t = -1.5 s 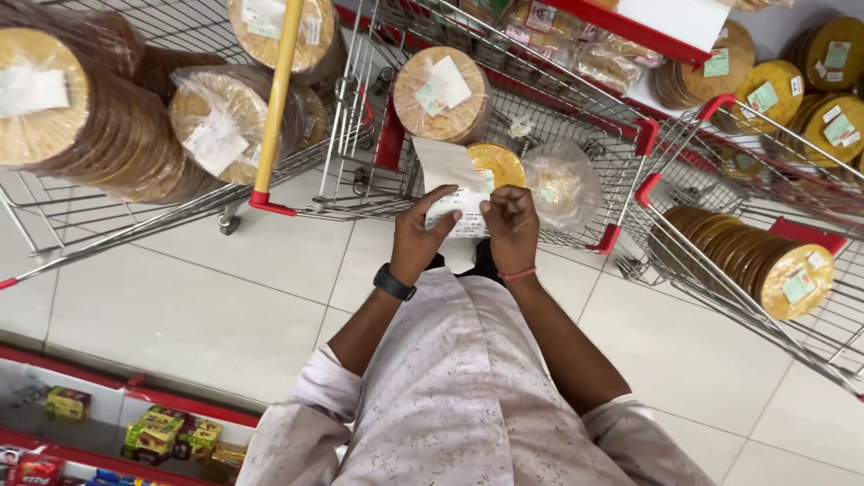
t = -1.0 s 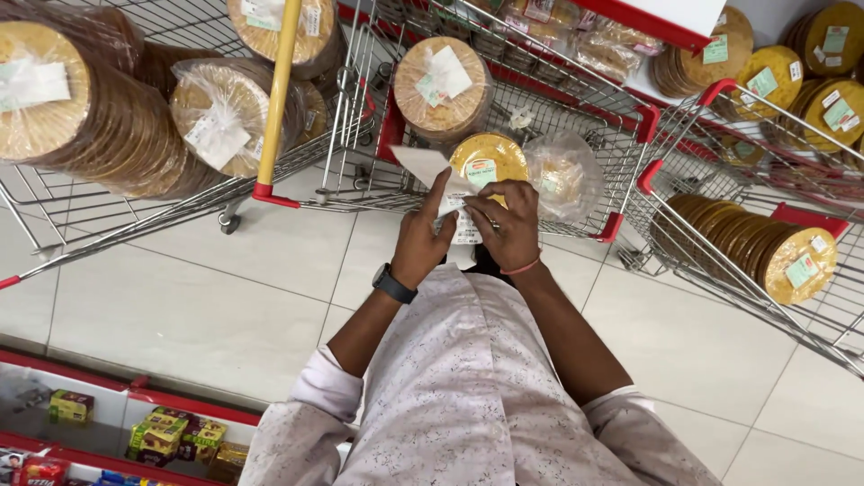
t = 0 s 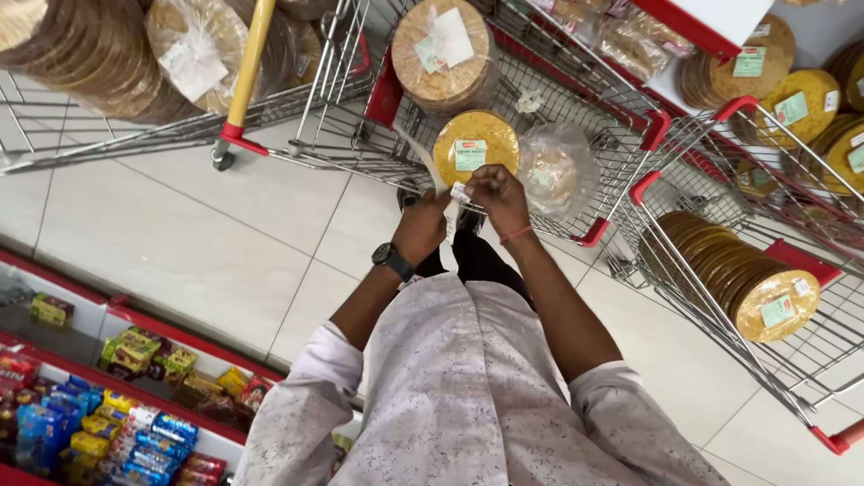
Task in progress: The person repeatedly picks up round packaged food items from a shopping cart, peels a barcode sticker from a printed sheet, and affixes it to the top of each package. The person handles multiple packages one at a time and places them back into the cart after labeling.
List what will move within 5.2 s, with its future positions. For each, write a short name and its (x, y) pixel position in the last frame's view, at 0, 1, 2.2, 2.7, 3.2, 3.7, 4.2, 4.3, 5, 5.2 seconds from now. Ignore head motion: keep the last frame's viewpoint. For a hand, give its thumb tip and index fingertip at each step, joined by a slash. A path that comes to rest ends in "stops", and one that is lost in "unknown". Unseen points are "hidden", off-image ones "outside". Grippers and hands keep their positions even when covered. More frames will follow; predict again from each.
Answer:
white barcode sticker sheet: (432, 173) (421, 134) (506, 134) (708, 227) (764, 278) (761, 270) (838, 297) (841, 293) (625, 165) (501, 166)
round yellow food package: (477, 149) (482, 143) (606, 191) (765, 306) (794, 357) (778, 338) (795, 342) stops
small white barcode sticker: (460, 193) (477, 176) (578, 220) (718, 318) (764, 367) (758, 349) (774, 358) stops
left hand: (438, 217)/(453, 189) (465, 178)/(431, 143) (567, 216)/(544, 154) (699, 292)/(726, 245) (773, 354)/(779, 318) (757, 336)/(766, 305) (816, 319)/(831, 303) (818, 317)/(837, 299) (610, 241)/(612, 215) (522, 236)/(518, 204)
right hand: (468, 190)/(475, 176) (485, 177)/(498, 156) (598, 226)/(639, 212) (739, 327)/(770, 336) (771, 374)/(785, 374) (756, 352)/(777, 358) (822, 341)/(827, 342) (823, 329)/(836, 328) (636, 242)/(648, 231) (537, 239)/(538, 228)

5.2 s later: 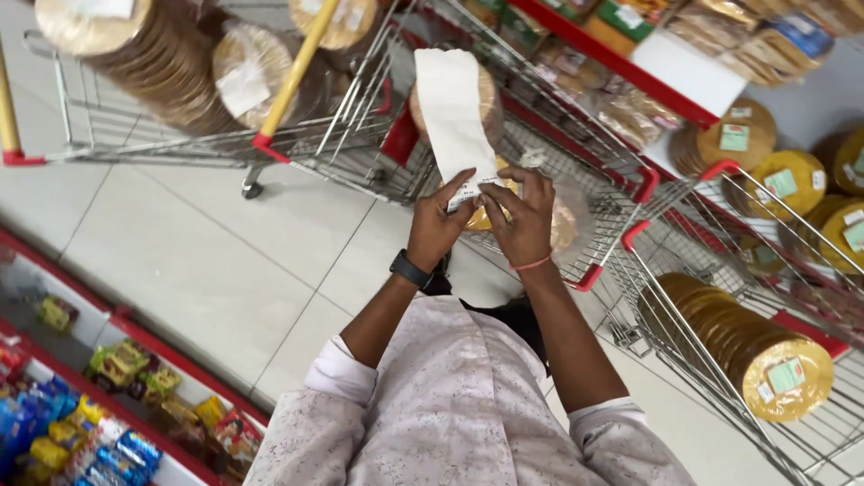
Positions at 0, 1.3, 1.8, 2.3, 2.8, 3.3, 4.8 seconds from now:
white barcode sticker sheet: (455, 124) (335, 196) (383, 163) (409, 185) (395, 168) (423, 159) (755, 321)
round yellow food package: (486, 200) (486, 200) (486, 200) (476, 185) (474, 192) (489, 177) (780, 406)
small white barcode sticker: hidden (398, 185) (475, 200) (469, 211) (470, 214) (486, 204) (742, 409)
left hand: (475, 199)/(473, 168) (372, 214)/(375, 187) (439, 192)/(421, 175) (459, 209)/(434, 187) (459, 201)/(434, 189) (467, 182)/(440, 177) (757, 388)/(754, 366)
right hand: (487, 200)/(486, 185) (399, 181)/(404, 168) (471, 202)/(481, 191) (462, 207)/(473, 196) (490, 201)/(514, 187) (507, 186)/(535, 180) (762, 421)/(796, 441)

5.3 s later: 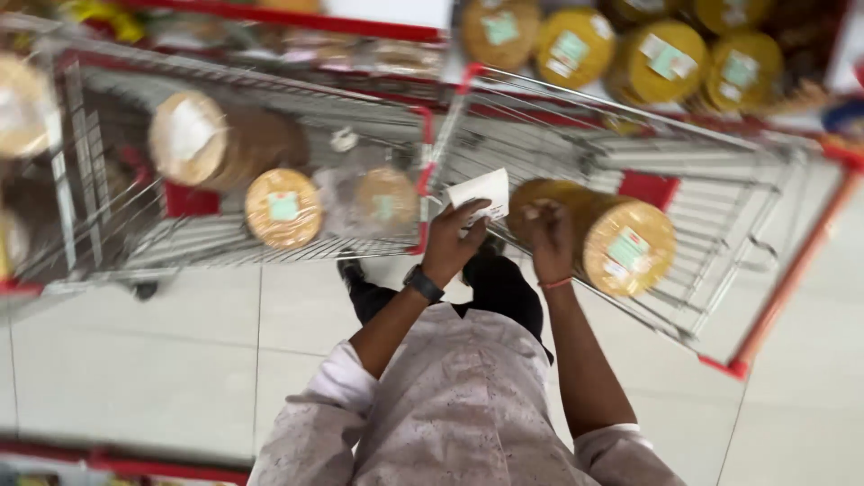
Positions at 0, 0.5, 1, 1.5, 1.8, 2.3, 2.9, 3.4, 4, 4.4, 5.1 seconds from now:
white barcode sticker sheet: (479, 196) (218, 268) (49, 330) (23, 358) (21, 369) (45, 329) (175, 252) (193, 255) (198, 257) (209, 255) (123, 276)
round yellow food package: (283, 208) (283, 208) (283, 208) (283, 208) (283, 208) (283, 208) (283, 208) (275, 229) (270, 233) (271, 237) (182, 251)
small white barcode sticker: hidden hidden hidden hidden hidden (18, 334) (255, 250) (253, 252) (252, 253) (257, 258) (161, 290)
left hand: (487, 223)/(487, 203) (238, 291)/(223, 271) (67, 341)/(55, 324) (34, 359)/outside (52, 360)/(28, 334) (88, 341)/(79, 315) (242, 251)/(213, 239) (268, 253)/(235, 243) (266, 256)/(244, 251) (283, 264)/(254, 256) (200, 282)/(168, 281)
right hand: (536, 213)/(543, 204) (247, 263)/(253, 256) (67, 324)/(59, 312) (46, 349)/(27, 346) (29, 327)/(20, 325) (98, 305)/(98, 300) (279, 248)/(286, 245) (267, 255)/(279, 249) (287, 238)/(290, 216) (270, 249)/(284, 218) (220, 262)/(229, 211)

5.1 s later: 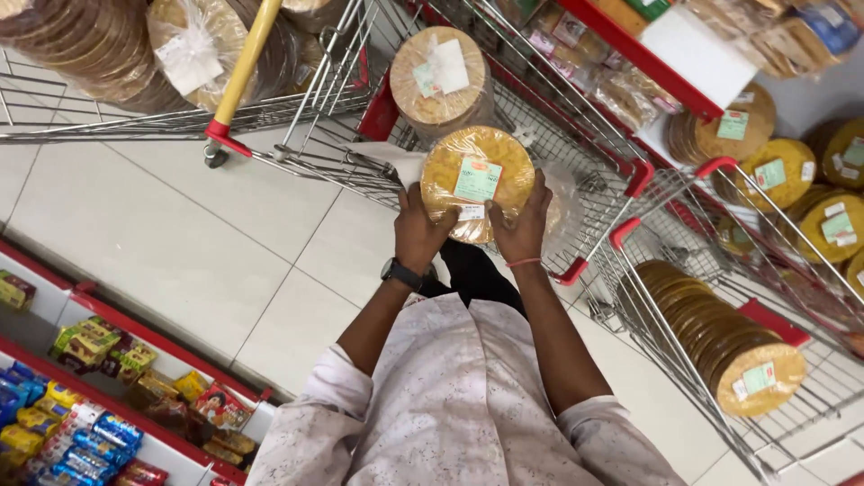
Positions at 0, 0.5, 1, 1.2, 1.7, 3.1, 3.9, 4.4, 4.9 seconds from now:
white barcode sticker sheet: (391, 159) (370, 178) (457, 240) (594, 279) (747, 351) (500, 322) (417, 240) (442, 188) (447, 180)
round yellow food package: (477, 178) (481, 213) (560, 278) (657, 337) (786, 431) (711, 422) stops
small stack of round yellow food packages: (534, 212) (534, 212) (534, 212) (534, 212) (534, 212) (534, 212) (534, 212) (503, 224) (491, 242)
clear plastic bag: (562, 203) (562, 203) (562, 203) (562, 203) (562, 203) (562, 203) (519, 232) (505, 229) (502, 236)
small white barcode sticker: (471, 212) (468, 245) (537, 305) (624, 354) (754, 432) (692, 431) stops
left hand: (457, 210)/(424, 189) (447, 236)/(412, 206) (498, 280)/(487, 253) (611, 321)/(602, 302) (764, 402)/(762, 386) (502, 358)/(504, 337) (441, 262)/(440, 245) (488, 233)/(476, 199) (482, 243)/(481, 207)
right hand: (489, 206)/(543, 171) (481, 241)/(559, 209) (586, 301)/(635, 280) (680, 370)/(711, 356) (784, 459)/(814, 461) (518, 346)/(535, 338) (480, 249)/(477, 239) (482, 242)/(492, 231) (485, 241)/(487, 249)

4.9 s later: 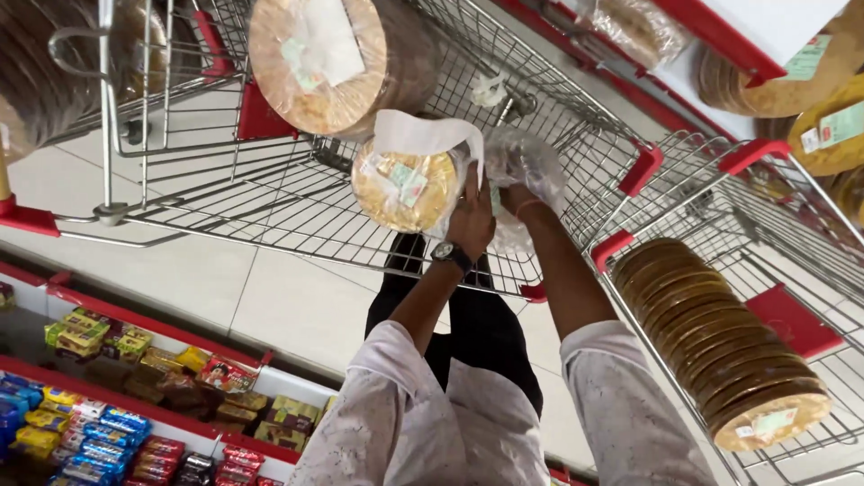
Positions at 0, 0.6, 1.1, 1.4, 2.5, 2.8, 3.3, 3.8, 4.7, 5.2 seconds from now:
white barcode sticker sheet: (429, 135) (452, 152) (432, 144) (440, 165) (491, 207) (489, 207) (493, 216) (370, 198) (456, 170) (439, 143)
small stack of round yellow food packages: (502, 200) (507, 201) (506, 234) (519, 270) (521, 280) (515, 290) (489, 297) (535, 345) (606, 321) outside
clear plastic bag: (520, 182) (522, 177) (531, 225) (548, 251) (532, 266) (526, 273) (527, 270) (544, 275) (550, 233) (563, 190)
left hand: (486, 218)/(481, 170) (497, 224)/(490, 178) (489, 223)/(485, 177) (504, 244)/(482, 186) (506, 260)/(502, 226) (497, 255)/(500, 232) (489, 259)/(489, 244) (418, 264)/(403, 194) (457, 186)/(458, 178) (448, 148)/(447, 152)
right hand: (497, 190)/(502, 198) (501, 190)/(499, 186) (517, 238)/(505, 217) (540, 275)/(530, 254) (517, 317)/(523, 283) (515, 325)/(518, 291) (504, 331)/(507, 308) (569, 393)/(607, 357) (656, 369)/(679, 329) outside

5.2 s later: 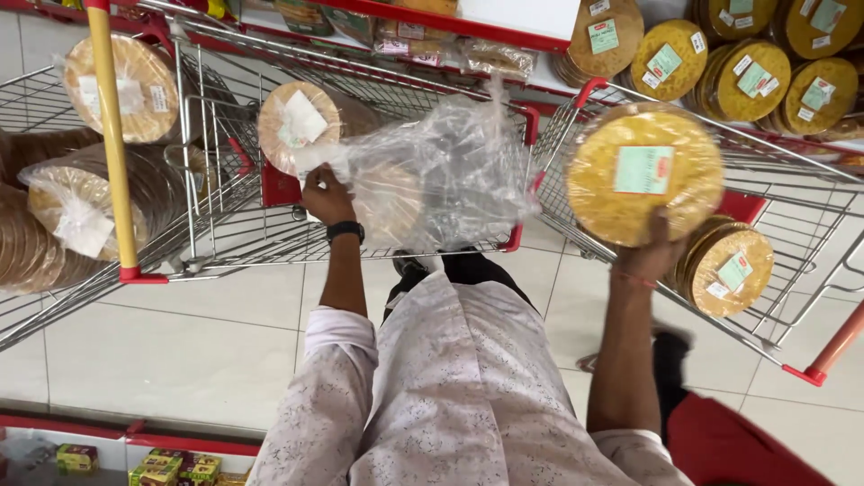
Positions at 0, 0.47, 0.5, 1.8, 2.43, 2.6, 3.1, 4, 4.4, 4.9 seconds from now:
white barcode sticker sheet: (321, 162) (435, 160) (437, 155) (318, 175) (248, 206) (240, 221) (206, 262) (262, 277) (179, 304) (196, 276)
small stack of round yellow food packages: (644, 174) (539, 179) (536, 179) (353, 209) (311, 200) stops
clear plastic bag: (435, 175) (461, 202) (459, 205) (401, 159) stops
left hand: (326, 161)/(331, 167) (460, 175)/(453, 159) (463, 174)/(456, 157) (321, 229)/(307, 216) (252, 250)/(258, 229) (252, 262)/(254, 235) (218, 275)/(219, 250) (258, 279)/(261, 262) (230, 288)/(229, 263) (227, 283)/(226, 257)
right hand: (655, 210)/(682, 191) (574, 196)/(580, 176) (569, 196)/(574, 177) (367, 198)/(379, 176) (301, 222)/(302, 218) (273, 240)/(287, 229) (222, 278)/(210, 260) (262, 292)/(245, 286) (271, 274)/(267, 269) (235, 264)/(226, 251)

